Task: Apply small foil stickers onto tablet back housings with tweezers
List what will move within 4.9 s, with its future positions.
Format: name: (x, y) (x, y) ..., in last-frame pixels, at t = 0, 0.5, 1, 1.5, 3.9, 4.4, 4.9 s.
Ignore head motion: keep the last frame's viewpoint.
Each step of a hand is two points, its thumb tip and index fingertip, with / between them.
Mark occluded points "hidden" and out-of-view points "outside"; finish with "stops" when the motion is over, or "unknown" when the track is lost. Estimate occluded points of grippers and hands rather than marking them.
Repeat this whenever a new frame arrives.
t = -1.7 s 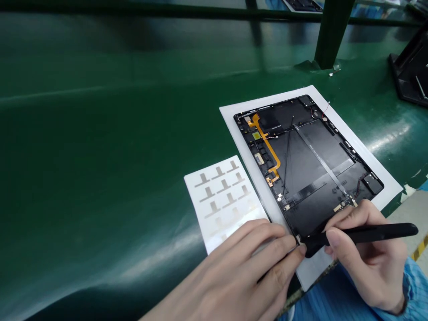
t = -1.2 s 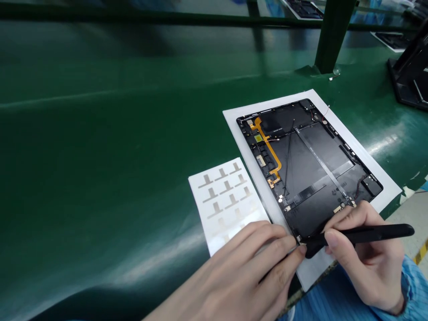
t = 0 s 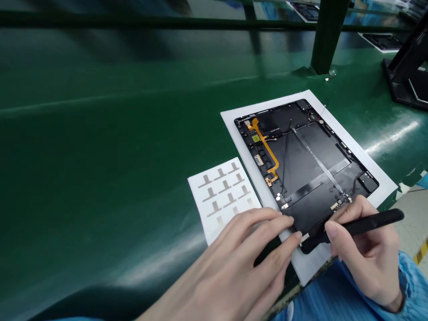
black tweezers: (354, 227) (358, 236) (360, 241) (353, 222) (374, 199) (354, 213) (358, 207)
left hand: (270, 255)/(300, 245) (283, 254)/(301, 247) (280, 261)/(300, 251) (279, 275)/(302, 264) unknown
right hand: (324, 224)/(334, 247) (322, 234)/(331, 249) (319, 247)/(327, 256) (325, 235)/(332, 236) (340, 206)/(347, 215) (319, 225)/(327, 229) (327, 216)/(338, 222)

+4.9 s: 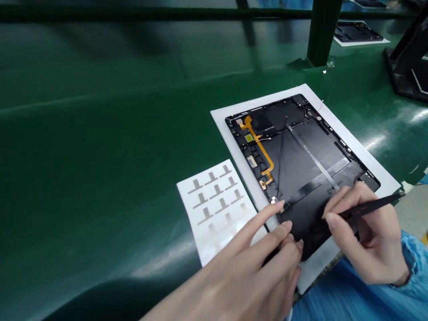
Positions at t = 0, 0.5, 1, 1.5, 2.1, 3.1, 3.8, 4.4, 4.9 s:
black tweezers: (358, 211) (383, 198) (374, 199) (371, 194) (372, 205) (360, 192) (254, 174) (246, 175) (283, 63)
black tablet housing on white liner: (302, 170) (302, 170) (302, 170) (308, 173) (283, 131) outside stops
small white sheet of foil stickers: (215, 209) (215, 209) (215, 209) (215, 209) (215, 209) (196, 218) (226, 214) stops
right hand: (326, 221)/(337, 229) (346, 202)/(352, 214) (346, 201)/(349, 215) (348, 194)/(343, 206) (363, 199)/(361, 211) (347, 191)/(339, 202) (227, 186)/(245, 194) (210, 189)/(242, 186) (257, 55)/(267, 74)

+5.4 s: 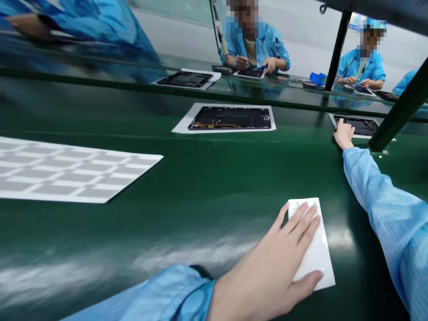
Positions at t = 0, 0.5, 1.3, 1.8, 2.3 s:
black tweezers: hidden hidden (351, 144) outside outside
black tablet housing on white liner: (360, 127) (354, 125) (322, 141) (361, 235) (374, 235)
left hand: (317, 277)/(320, 221) (317, 282)/(321, 224) (316, 267)/(321, 218) (311, 271)/(317, 222) outside
right hand: (331, 129)/(336, 123) (329, 127)/(333, 121) (343, 157)/(342, 151) outside outside/(400, 283)

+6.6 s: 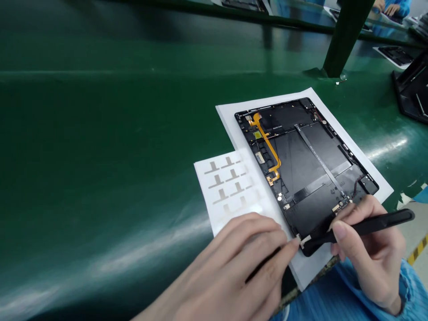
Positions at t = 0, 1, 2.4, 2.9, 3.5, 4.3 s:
black tweezers: (361, 227) (370, 254) (359, 224) (355, 227) (363, 226) (376, 203)
right hand: (329, 224)/(337, 240) (326, 244)/(338, 261) (323, 242)/(331, 238) (321, 238)/(326, 248) (327, 234)/(335, 244) (348, 200)/(349, 213)

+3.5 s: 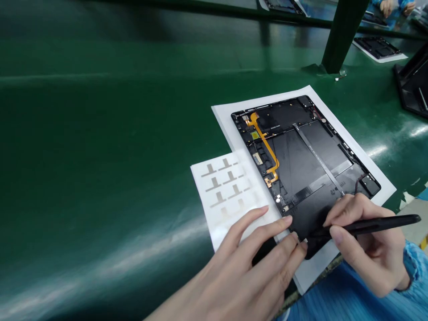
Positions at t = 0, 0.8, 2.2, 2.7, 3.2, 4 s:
black tweezers: (364, 227) (378, 203) (384, 216) (373, 212) (371, 195) (262, 188)
black tablet housing on white liner: (305, 169) (305, 169) (304, 120) outside hidden hidden
small white sheet of foil stickers: (227, 199) (227, 199) (227, 199) (227, 199) (227, 199) (245, 215)
left hand: (291, 281)/(303, 261) (313, 257)/(300, 266) (240, 45)/(228, 43) outside (234, 146)/(236, 109) (277, 248)/(276, 168)
right hand: (327, 235)/(336, 246) (349, 201)/(350, 214) (368, 206)/(362, 218) (364, 201)/(358, 215) (344, 197)/(335, 204) (238, 201)/(255, 211)

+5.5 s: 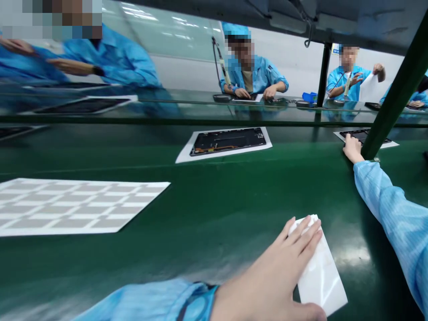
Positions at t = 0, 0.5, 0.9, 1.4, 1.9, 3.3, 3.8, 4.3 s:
black tweezers: hidden hidden (343, 156) outside outside outside outside (422, 319)
black tablet housing on white liner: (366, 138) (356, 137) (313, 152) (360, 237) stops
left hand: outside/(323, 230) outside/(322, 231) (324, 303)/(324, 229) (312, 297)/(319, 239) outside outside unknown
right hand: (339, 143)/(344, 139) (334, 138)/(339, 134) (341, 162)/(338, 162) outside outside/(392, 292) (390, 319)/outside outside/(402, 316) (378, 313)/outside

